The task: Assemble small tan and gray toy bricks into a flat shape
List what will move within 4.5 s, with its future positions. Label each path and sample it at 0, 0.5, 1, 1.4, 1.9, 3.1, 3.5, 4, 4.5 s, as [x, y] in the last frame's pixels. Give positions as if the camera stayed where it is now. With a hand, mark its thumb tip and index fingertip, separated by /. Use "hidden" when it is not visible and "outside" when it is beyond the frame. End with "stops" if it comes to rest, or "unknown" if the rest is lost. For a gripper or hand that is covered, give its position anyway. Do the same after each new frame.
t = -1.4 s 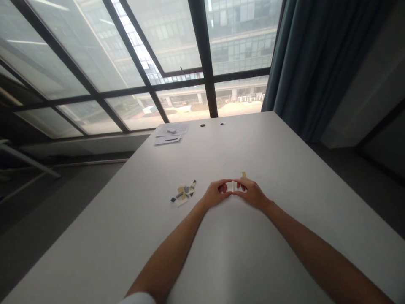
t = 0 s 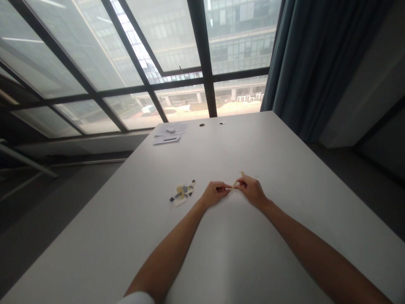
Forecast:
long tan toy brick: [232, 187] [232, 187] [229, 184] [230, 183] [231, 188] [250, 165] [246, 173] stops
left hand: [229, 191]/[232, 189] [232, 192]/[230, 189] [226, 185]/[226, 183] [226, 183]/[225, 181] [227, 183]/[227, 183] [226, 182]/[226, 183] [227, 181]/[228, 182] [236, 174]/[236, 174] [241, 180]/[239, 173]
right hand: [235, 184]/[237, 185] [234, 185]/[237, 185] [236, 185]/[234, 185] [236, 185]/[234, 186] [233, 191]/[232, 187] [250, 171]/[251, 162] [247, 178]/[247, 171] stops

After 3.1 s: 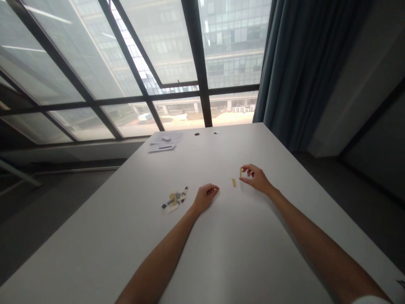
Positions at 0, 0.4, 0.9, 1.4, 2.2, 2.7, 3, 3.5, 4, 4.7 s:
long tan toy brick: [240, 173] [238, 181] [237, 182] stops
left hand: [218, 189]/[219, 190] [220, 188]/[221, 189] [228, 182]/[229, 181] [233, 187]/[231, 181] [234, 187]/[231, 181] [234, 187]/[231, 181] [234, 187]/[231, 181] [234, 187]/[231, 181] [233, 187]/[231, 180] [230, 179]/[228, 176]
right hand: [240, 178]/[241, 170] [239, 186]/[238, 179] stops

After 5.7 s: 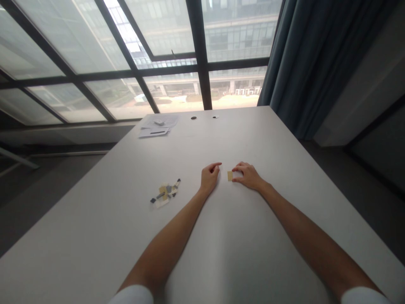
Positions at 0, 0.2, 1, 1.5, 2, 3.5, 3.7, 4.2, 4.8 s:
left hand: [218, 166]/[221, 164] [217, 166]/[221, 164] [219, 170]/[223, 171] [220, 171]/[224, 171] [220, 171]/[225, 171] [165, 189]/[169, 186] [165, 192]/[168, 190] [158, 188]/[160, 185] [162, 189]/[159, 185]
right hand: [232, 180]/[232, 172] [232, 180]/[232, 172] [245, 164]/[244, 168] [244, 165]/[243, 169] stops

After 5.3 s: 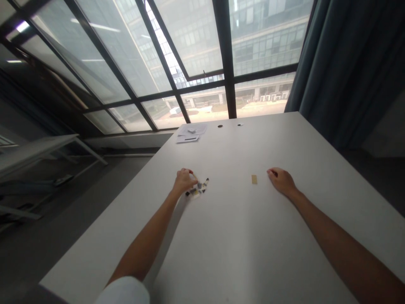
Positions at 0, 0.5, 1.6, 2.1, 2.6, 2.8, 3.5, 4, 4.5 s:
long tan toy brick: [195, 177] [230, 173] [256, 180] stops
left hand: [196, 180]/[192, 174] [230, 177]/[229, 167] [256, 185]/[254, 174] stops
right hand: [269, 171]/[268, 174] [269, 170]/[266, 172] [257, 185]/[253, 176] stops

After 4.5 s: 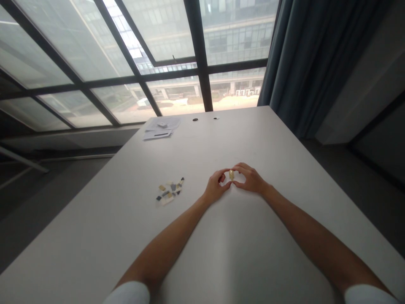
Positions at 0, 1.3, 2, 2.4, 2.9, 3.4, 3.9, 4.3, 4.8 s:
long tan toy brick: [232, 176] [232, 175] [236, 169] [237, 170] [237, 173] stops
left hand: [231, 183]/[230, 170] [231, 182]/[231, 171] [226, 178]/[227, 172] stops
right hand: [235, 180]/[230, 171] [235, 181]/[231, 172] [237, 174]/[237, 166] [237, 174]/[237, 167] [237, 177]/[237, 170] stops

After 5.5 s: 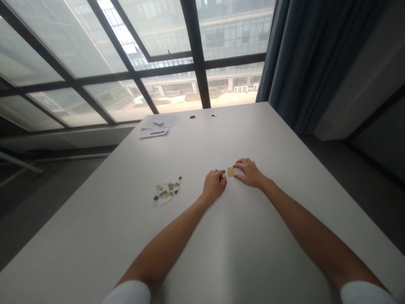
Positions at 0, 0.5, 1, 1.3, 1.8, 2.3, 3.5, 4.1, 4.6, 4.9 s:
left hand: [224, 178]/[226, 172] [223, 177]/[226, 172] [223, 177]/[226, 172] [223, 177]/[226, 172] [223, 177]/[226, 172] [223, 177]/[226, 172] [223, 177]/[226, 172] [230, 184]/[233, 185] [239, 197]/[237, 200] [239, 197]/[237, 199]
right hand: [235, 175]/[233, 168] [235, 175]/[233, 168] [234, 175]/[233, 167] [235, 175]/[233, 166] [234, 175]/[233, 167] [236, 172]/[234, 168] [235, 172]/[234, 170] [250, 159]/[248, 157] [248, 162]/[247, 163] [248, 162]/[247, 163]

